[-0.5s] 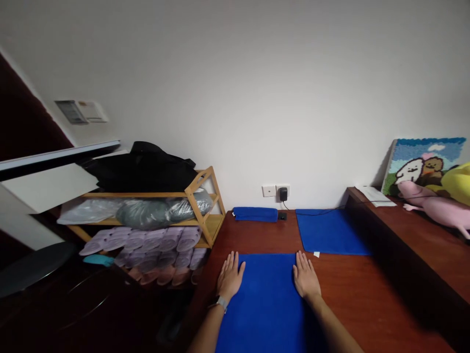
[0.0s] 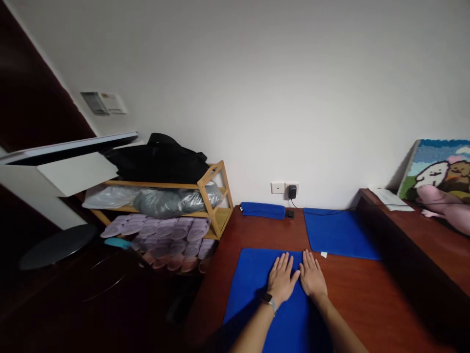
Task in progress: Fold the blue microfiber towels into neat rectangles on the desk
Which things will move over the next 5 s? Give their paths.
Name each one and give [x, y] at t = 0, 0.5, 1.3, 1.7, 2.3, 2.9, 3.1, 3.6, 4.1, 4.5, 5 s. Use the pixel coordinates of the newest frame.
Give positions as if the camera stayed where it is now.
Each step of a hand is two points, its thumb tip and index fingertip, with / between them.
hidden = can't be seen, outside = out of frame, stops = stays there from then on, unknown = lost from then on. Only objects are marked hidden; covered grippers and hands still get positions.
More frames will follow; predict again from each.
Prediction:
blue microfiber towel: [269, 292] [269, 292] [269, 292] [269, 292] [269, 292] [269, 292] [269, 292] [269, 292] [269, 292] [257, 309] outside
blue microfiber towel: [339, 232] [339, 232] [339, 232] [339, 232] [339, 232] [338, 231] [340, 234] [365, 301] outside outside outside
left hand: [296, 272]/[293, 255] [259, 263]/[253, 248] [295, 273]/[291, 257] [253, 274]/[245, 258] [248, 271]/[243, 256] [239, 266]/[234, 252] [239, 267]/[234, 252] [233, 286]/[235, 275] [212, 345]/[218, 322] [203, 351]/[212, 344] outside
right hand: [301, 266]/[304, 253] [301, 264]/[305, 252] [301, 263]/[304, 251] [301, 263]/[304, 252] [295, 295]/[299, 278] [321, 248]/[323, 238] [321, 257]/[322, 245] [329, 332]/[332, 305] outside/[330, 324] outside/[292, 345] outside

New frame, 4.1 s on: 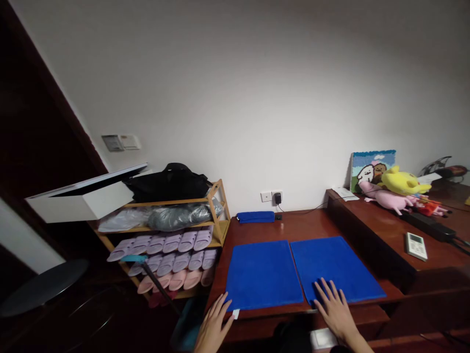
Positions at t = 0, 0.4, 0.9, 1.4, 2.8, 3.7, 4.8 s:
blue microfiber towel: [264, 274] [261, 280] [266, 310] [342, 348] [335, 263] [316, 231] [312, 221]
blue microfiber towel: [333, 269] [344, 277] [344, 277] [344, 277] hidden hidden hidden
left hand: [230, 317]/[232, 301] [224, 322]/[230, 318] [214, 305]/[220, 299] [263, 299]/[263, 294] [310, 304]/[315, 300] [230, 267]/[228, 259] [229, 268]/[228, 260]
right hand: [314, 302]/[313, 284] [304, 314]/[289, 303] [325, 284]/[312, 278] [377, 271]/[365, 266] [370, 286]/[366, 281] [306, 248]/[305, 238] [313, 231]/[314, 225]

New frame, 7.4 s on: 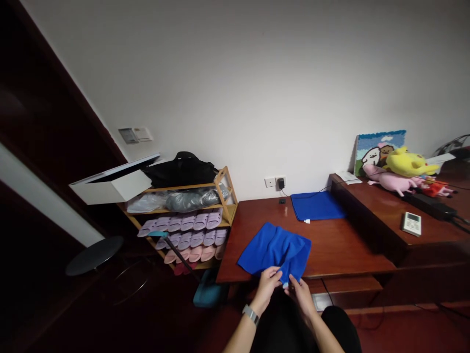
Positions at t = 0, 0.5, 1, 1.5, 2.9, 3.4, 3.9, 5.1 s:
blue microfiber towel: [275, 252] [285, 263] [286, 295] [289, 300] [273, 273] [276, 289] [292, 298] [287, 249]
left hand: [282, 270]/[282, 270] [265, 249]/[267, 248] [297, 265]/[294, 251] [299, 267]/[306, 254] [200, 233]/[190, 237] [180, 255]/[175, 246] [204, 261]/[202, 264] [229, 278]/[233, 274]
right hand: [289, 275]/[287, 280] [306, 263]/[307, 270] [300, 263]/[292, 256] [299, 276]/[296, 264] [364, 282]/[360, 276] [396, 293]/[396, 292] unknown

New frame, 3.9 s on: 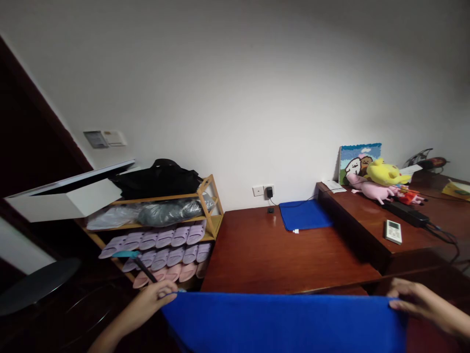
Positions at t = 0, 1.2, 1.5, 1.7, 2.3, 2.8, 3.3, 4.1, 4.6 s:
blue microfiber towel: [283, 324] [277, 263] stops
left hand: [180, 290]/[178, 293] [211, 305]/[216, 298] [219, 292]/[223, 283] [220, 299]/[222, 282] [234, 251]/[233, 244] unknown

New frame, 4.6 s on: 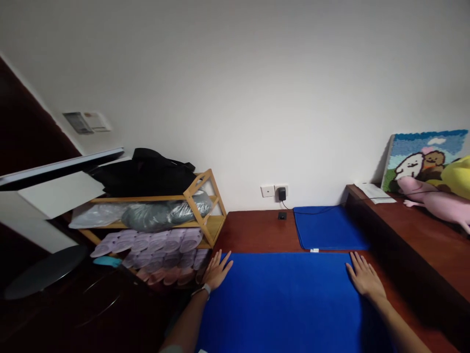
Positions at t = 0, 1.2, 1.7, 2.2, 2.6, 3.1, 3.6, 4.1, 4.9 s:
left hand: [231, 262]/[229, 251] [231, 262]/[229, 250] [219, 284]/[222, 272] [218, 311]/[221, 290] [220, 309]/[221, 288] [219, 310]/[218, 288] [226, 279]/[225, 264] [231, 266]/[228, 254] [230, 266]/[228, 253]
right hand: [348, 267]/[352, 254] [349, 269]/[353, 257] [323, 280]/[323, 261] [252, 308]/[261, 285] [365, 310]/[367, 292] [372, 314]/[372, 295] [307, 277]/[310, 261] [335, 267]/[337, 255] [304, 262]/[304, 251]

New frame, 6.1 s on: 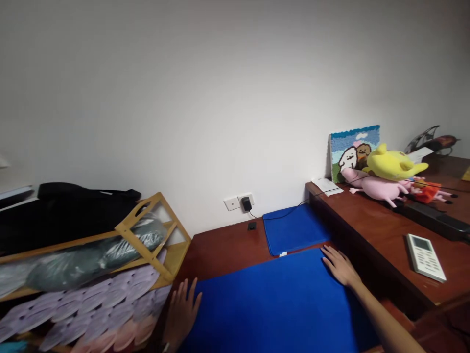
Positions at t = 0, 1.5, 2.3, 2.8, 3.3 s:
blue microfiber towel: [273, 309] [253, 319] [220, 340] [221, 319] [194, 348]
right hand: [323, 258]/[320, 248] [307, 246]/[305, 242] [179, 302]/[175, 306] [179, 305]/[176, 307] [165, 298]/[178, 293]

